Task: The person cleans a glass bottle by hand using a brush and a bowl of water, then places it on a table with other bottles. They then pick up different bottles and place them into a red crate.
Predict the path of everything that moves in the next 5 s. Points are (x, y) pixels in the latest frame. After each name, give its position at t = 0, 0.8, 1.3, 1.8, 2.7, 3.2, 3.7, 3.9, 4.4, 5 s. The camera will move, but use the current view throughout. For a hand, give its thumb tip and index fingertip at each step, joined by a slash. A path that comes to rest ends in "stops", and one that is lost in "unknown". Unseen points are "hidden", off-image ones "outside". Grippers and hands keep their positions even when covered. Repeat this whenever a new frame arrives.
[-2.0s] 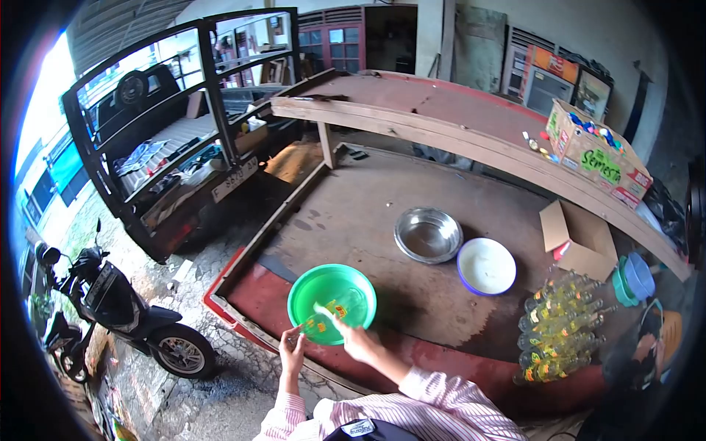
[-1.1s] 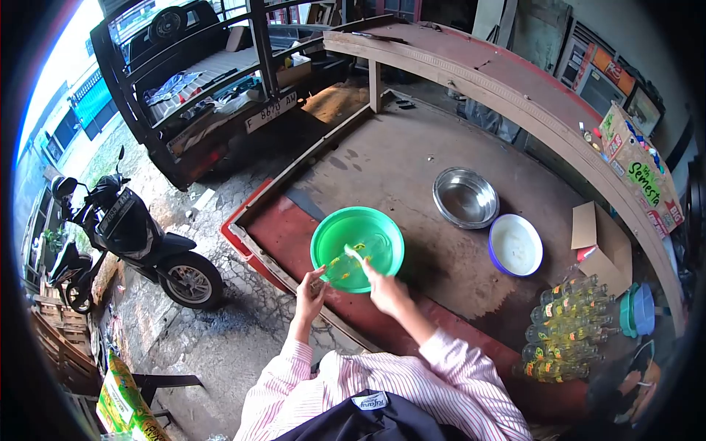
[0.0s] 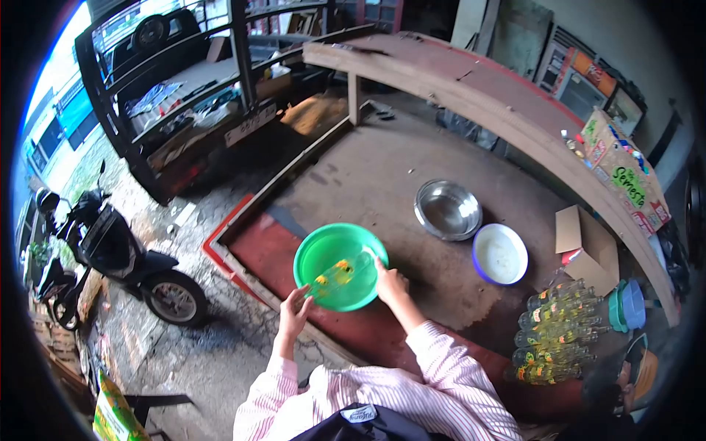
white and green toothbrush: (375, 258) (345, 280) (362, 269) (372, 256) (346, 287) (344, 282) (359, 269) (348, 276) (335, 284) (360, 271)
right hand: (382, 274)/(377, 253) (361, 298)/(352, 274) (376, 292)/(367, 270) (380, 273)/(374, 253) (359, 310)/(351, 284) (357, 299)/(349, 277) (367, 285)/(363, 265) (360, 294)/(353, 273) (349, 298)/(342, 276) (369, 287)/(363, 267)

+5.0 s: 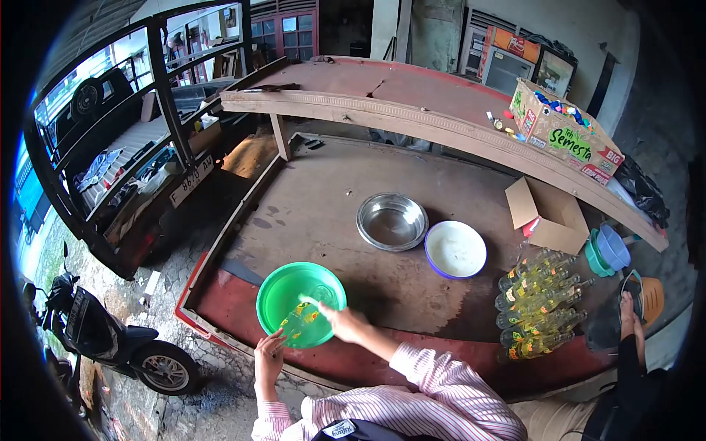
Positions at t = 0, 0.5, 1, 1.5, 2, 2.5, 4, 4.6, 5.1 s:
clear glass bottle with yellow label: (301, 315) (302, 314) (300, 315) (301, 316) (300, 317) (294, 303) (286, 326) stops
white and green toothbrush: (319, 305) (298, 326) (322, 303) (314, 311) (323, 293) (294, 260) (312, 312) (308, 312) (305, 315)
left hand: (281, 345)/(284, 335) (282, 341)/(275, 328) (281, 342)/(273, 329) (282, 346)/(278, 330) (279, 344)/(277, 329) (295, 292)/(284, 276) (282, 332)/(262, 328) (285, 338)/(264, 329) (284, 339)/(264, 328)
right hand: (331, 318)/(320, 300) (314, 334)/(299, 317) (335, 315)/(325, 298) (327, 323)/(318, 306) (336, 302)/(337, 301) (292, 315)/(298, 284) (324, 327)/(317, 311) (323, 327)/(312, 310) (320, 330)/(310, 314)

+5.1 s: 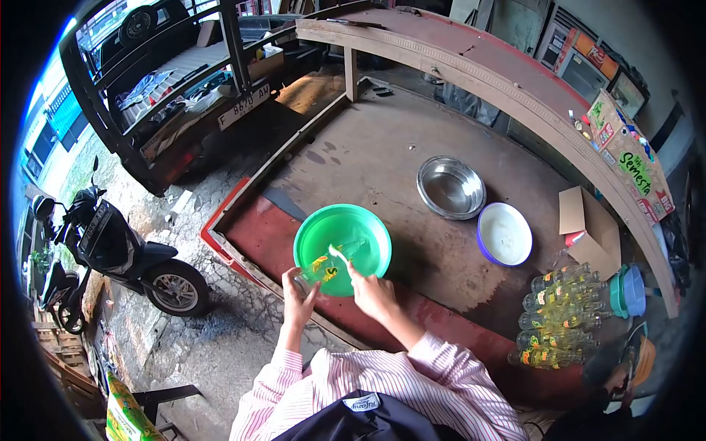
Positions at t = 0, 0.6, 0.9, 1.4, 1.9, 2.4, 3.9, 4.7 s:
white and green toothbrush: (346, 261) (358, 259) (368, 252) (365, 260) (354, 268) (358, 274) (366, 250) (367, 251)
left hand: (317, 282)/(299, 267) (319, 287)/(304, 269) (325, 291)/(303, 264) (329, 299)/(312, 268) (320, 292)/(306, 269) (315, 289)/(298, 265) (322, 288)/(300, 265) (321, 292)/(301, 267)
right hand: (358, 281)/(352, 261) (363, 276)/(359, 256) (371, 267)/(369, 249) (373, 276)/(368, 256) (364, 289)/(358, 269) (367, 294)/(362, 274) (370, 267)/(366, 249) (373, 269)/(368, 252)

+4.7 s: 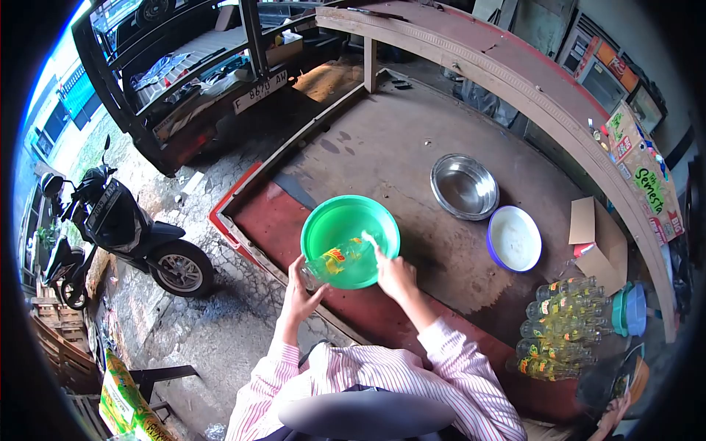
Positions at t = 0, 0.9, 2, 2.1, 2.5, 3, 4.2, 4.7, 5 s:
clear glass bottle with yellow label: (334, 260) (333, 263) (337, 264) (335, 264) (331, 264) (334, 261) (317, 258) (315, 248) (337, 222)
white and green toothbrush: (375, 245) (360, 255) (375, 249) (358, 258) (358, 259) (377, 245) (394, 247) (414, 247) (394, 254)
left hand: (325, 283)/(306, 256) (326, 284)/(311, 260) (328, 283)/(311, 258) (327, 284)/(311, 259) (324, 281)/(308, 256) (319, 281)/(310, 258) (363, 262)/(358, 234) (360, 244)/(363, 225) (346, 224)/(340, 202)
right hand: (379, 263)/(376, 245) (369, 274)/(365, 256) (378, 266)/(375, 248) (368, 276)/(363, 258) (372, 280)/(365, 260) (379, 261)/(376, 244) (394, 267)/(397, 248) (406, 269)/(419, 247) (392, 271)/(401, 255)

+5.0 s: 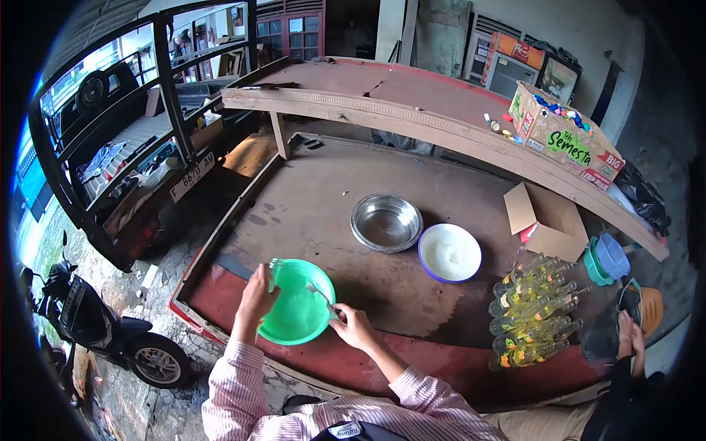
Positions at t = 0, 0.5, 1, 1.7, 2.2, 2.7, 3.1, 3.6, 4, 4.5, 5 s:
clear glass bottle with yellow label: (269, 287) (232, 323) stops
white and green toothbrush: (328, 302) (310, 319) (320, 323) (319, 312) (224, 283) (187, 284) (194, 286) (196, 289) (192, 288) (199, 288) (200, 292)
left hand: (278, 286)/(267, 269) (225, 310)/(209, 297) (236, 311)/(228, 302) (248, 317)/(232, 306) stops
right hand: (330, 317)/(335, 301) (314, 332)/(318, 318) (328, 321)/(329, 317) (340, 300)/(342, 300) (231, 260)/(235, 256) (174, 265)/(179, 262) (183, 283)/(186, 274) (185, 281)/(188, 274) (183, 276)/(183, 267) (187, 282)/(189, 271) (179, 287)/(194, 285)

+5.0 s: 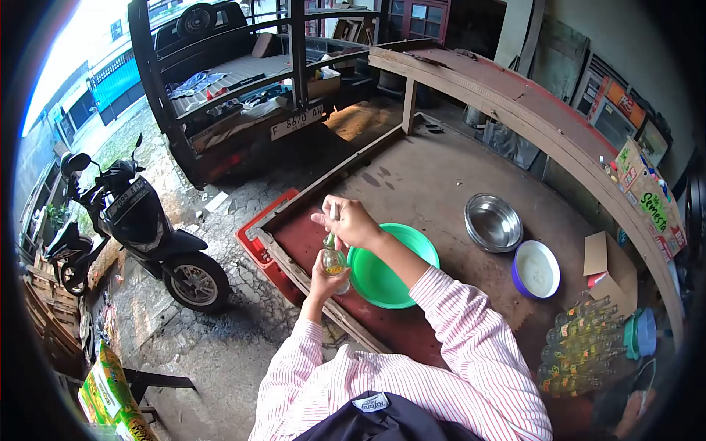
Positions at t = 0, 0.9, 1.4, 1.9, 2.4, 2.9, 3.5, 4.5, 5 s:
right hand: (309, 211)/(327, 214) (308, 206)/(317, 217) (317, 203)/(320, 209) (310, 216)/(316, 210) (314, 206)/(322, 198) (318, 211)/(321, 202) (320, 210)/(324, 193) (305, 206)/(314, 202) (320, 214)/(324, 205)

